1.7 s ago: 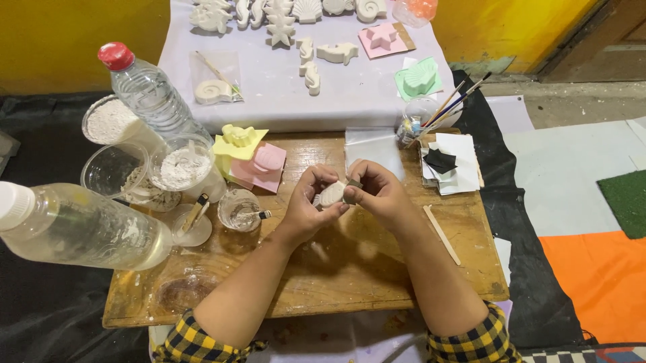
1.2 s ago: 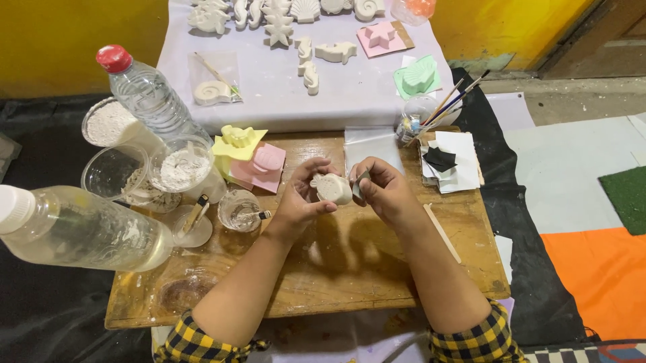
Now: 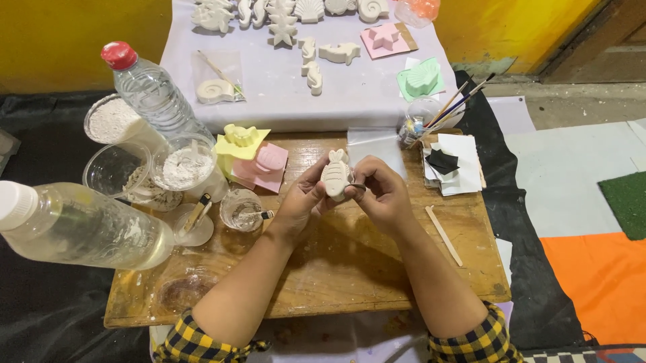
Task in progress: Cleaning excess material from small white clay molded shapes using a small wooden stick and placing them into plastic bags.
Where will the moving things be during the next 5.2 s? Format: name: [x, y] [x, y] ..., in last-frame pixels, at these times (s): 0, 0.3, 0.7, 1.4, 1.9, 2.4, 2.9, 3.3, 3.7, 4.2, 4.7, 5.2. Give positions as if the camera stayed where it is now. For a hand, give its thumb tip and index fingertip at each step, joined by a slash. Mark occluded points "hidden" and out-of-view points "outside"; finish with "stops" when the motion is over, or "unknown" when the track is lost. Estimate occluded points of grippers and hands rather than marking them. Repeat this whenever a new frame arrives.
white plaster fish: [335, 174] [336, 180] [336, 179] [339, 186] [335, 200] [336, 201] [337, 202] [340, 201] [336, 199] [332, 188] [338, 193] [337, 182]
small gray sandpaper piece: [357, 187] [362, 174] [353, 187] [364, 170] [357, 187] [367, 180] [361, 178] [363, 177] [360, 179] [380, 167] [349, 174] [360, 168]
left hand: [323, 182]/[331, 152] [329, 184]/[336, 155] [331, 187]/[336, 157] [338, 196]/[348, 164] [348, 215]/[342, 191] [348, 214]/[340, 192] [350, 214]/[344, 191] [352, 214]/[347, 189] [350, 215]/[344, 182] [347, 200]/[330, 167] [348, 203]/[334, 172] [342, 195]/[328, 163]
right hand: [345, 187]/[359, 187] [355, 173]/[367, 177] [339, 186]/[354, 186] [357, 169]/[369, 173] [348, 189]/[361, 187] [358, 175]/[369, 181] [351, 181]/[365, 183] [351, 181]/[364, 180] [351, 181]/[362, 181] [371, 163]/[373, 161] [341, 194]/[340, 186] [350, 186]/[348, 183]

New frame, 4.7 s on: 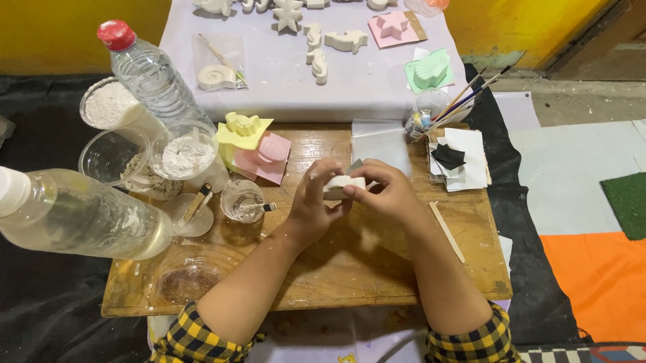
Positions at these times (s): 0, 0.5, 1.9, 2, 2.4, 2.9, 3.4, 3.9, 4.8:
white plaster fish: [343, 187] [342, 174] [341, 171] [343, 171] [346, 178] [341, 172] [331, 171] stops
small gray sandpaper piece: [355, 166] [366, 161] [364, 182] [366, 183] [368, 186] [364, 169] [364, 168] [353, 175] [357, 175]
left hand: [353, 196]/[340, 164] [347, 188]/[333, 154] [335, 170]/[341, 151] [337, 171]/[342, 151] [337, 178]/[341, 154] [333, 171]/[340, 151] [319, 164]/[331, 151] [330, 166]/[332, 146] [332, 170]/[334, 149]
right hand: [347, 187]/[346, 179] [357, 179]/[354, 176] [355, 181]/[354, 180] [353, 185]/[354, 181] [354, 194]/[355, 185] [365, 182]/[358, 165] [356, 173]/[362, 163] [344, 179]/[351, 174] [345, 178]/[350, 177]

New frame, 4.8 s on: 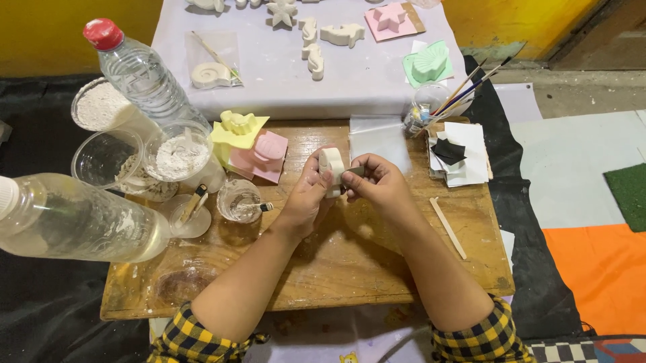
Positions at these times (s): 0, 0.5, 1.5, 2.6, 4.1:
white plaster fish: [331, 170] [331, 170] [334, 173] [334, 175] [342, 185]
left hand: [329, 168]/[331, 146] [330, 169]/[332, 147] [333, 175]/[335, 151] [332, 176]/[337, 155] [340, 188]/[350, 164]

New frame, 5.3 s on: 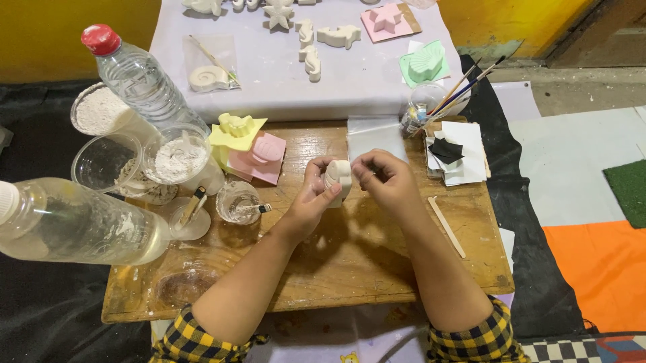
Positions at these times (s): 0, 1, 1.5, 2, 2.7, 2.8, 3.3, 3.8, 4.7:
left hand: [337, 185]/[333, 164] [337, 184]/[332, 162] [342, 190]/[337, 167] [332, 180]/[328, 160] [349, 197]/[339, 169] [346, 194]/[335, 165] [348, 193]/[338, 161] [348, 188]/[338, 155] [338, 180]/[334, 146]
right hand: [356, 167]/[353, 168] [358, 159]/[357, 172] [360, 160]/[358, 174] [358, 161]/[357, 176] [342, 175]/[352, 169] [348, 168]/[354, 171] [355, 158]/[353, 168] stops

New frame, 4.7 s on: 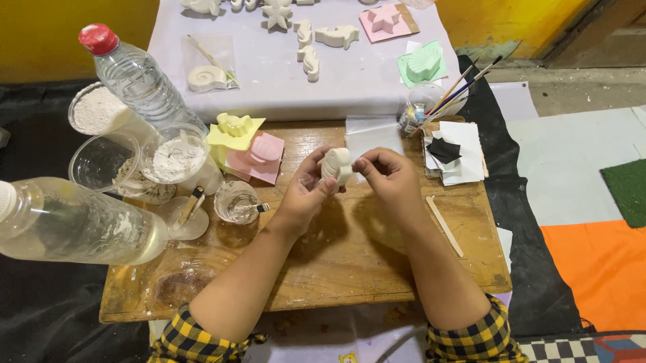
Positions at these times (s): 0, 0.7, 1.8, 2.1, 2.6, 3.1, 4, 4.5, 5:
left hand: [337, 179]/[333, 145] [334, 179]/[330, 148] [329, 175]/[326, 159] [332, 175]/[325, 158] [328, 171]/[321, 155] [332, 175]/[332, 158] [329, 172]/[327, 159] [326, 171]/[326, 159] [333, 179]/[334, 154]
right hand: [357, 162]/[355, 166] [350, 165]/[349, 166] [349, 166]/[348, 164] [336, 184]/[348, 172] [344, 167]/[350, 174] [347, 165]/[350, 173] [332, 185]/[346, 182] [344, 170]/[350, 179] [348, 167]/[349, 180]

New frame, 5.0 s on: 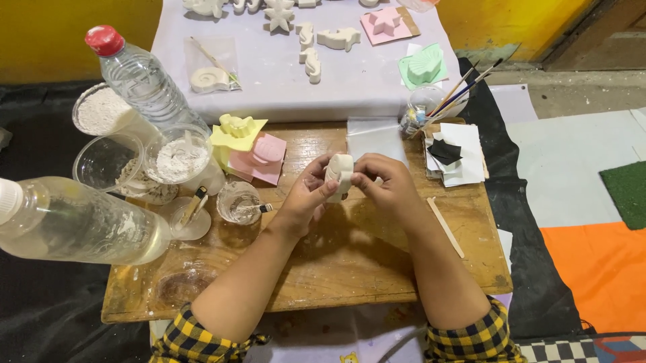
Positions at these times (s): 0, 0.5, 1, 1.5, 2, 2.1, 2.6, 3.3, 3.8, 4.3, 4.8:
white plaster fish: [339, 176] [346, 181] [333, 172] [341, 181] [354, 201] [352, 198] [334, 178] [339, 165] [398, 147] [410, 150] [422, 152]
small gray sandpaper piece: hidden hidden hidden hidden hidden hidden [463, 148] [455, 150] [448, 152] stops
small clear plastic bag: [376, 142] [376, 142] [376, 142] [376, 142] [376, 142] [376, 142] [376, 142] [376, 142] [376, 142] [368, 152] [360, 154]
left hand: [335, 179]/[336, 155] [350, 193]/[348, 155] [336, 177]/[325, 153] [336, 183]/[337, 160] [355, 204]/[354, 177] [351, 200]/[352, 176] [331, 170]/[335, 161] [340, 177]/[331, 152] [351, 188]/[342, 158] [343, 185]/[341, 162] [343, 185]/[337, 160]
right hand: [350, 167]/[352, 181] [365, 154]/[363, 171] [352, 187]/[357, 177] [355, 175]/[358, 175] [352, 176]/[354, 167] [367, 163]/[364, 163] [464, 144]/[464, 139] [432, 133]/[442, 123] [399, 148]/[397, 131] [380, 177]/[383, 168] [398, 142]/[398, 142]

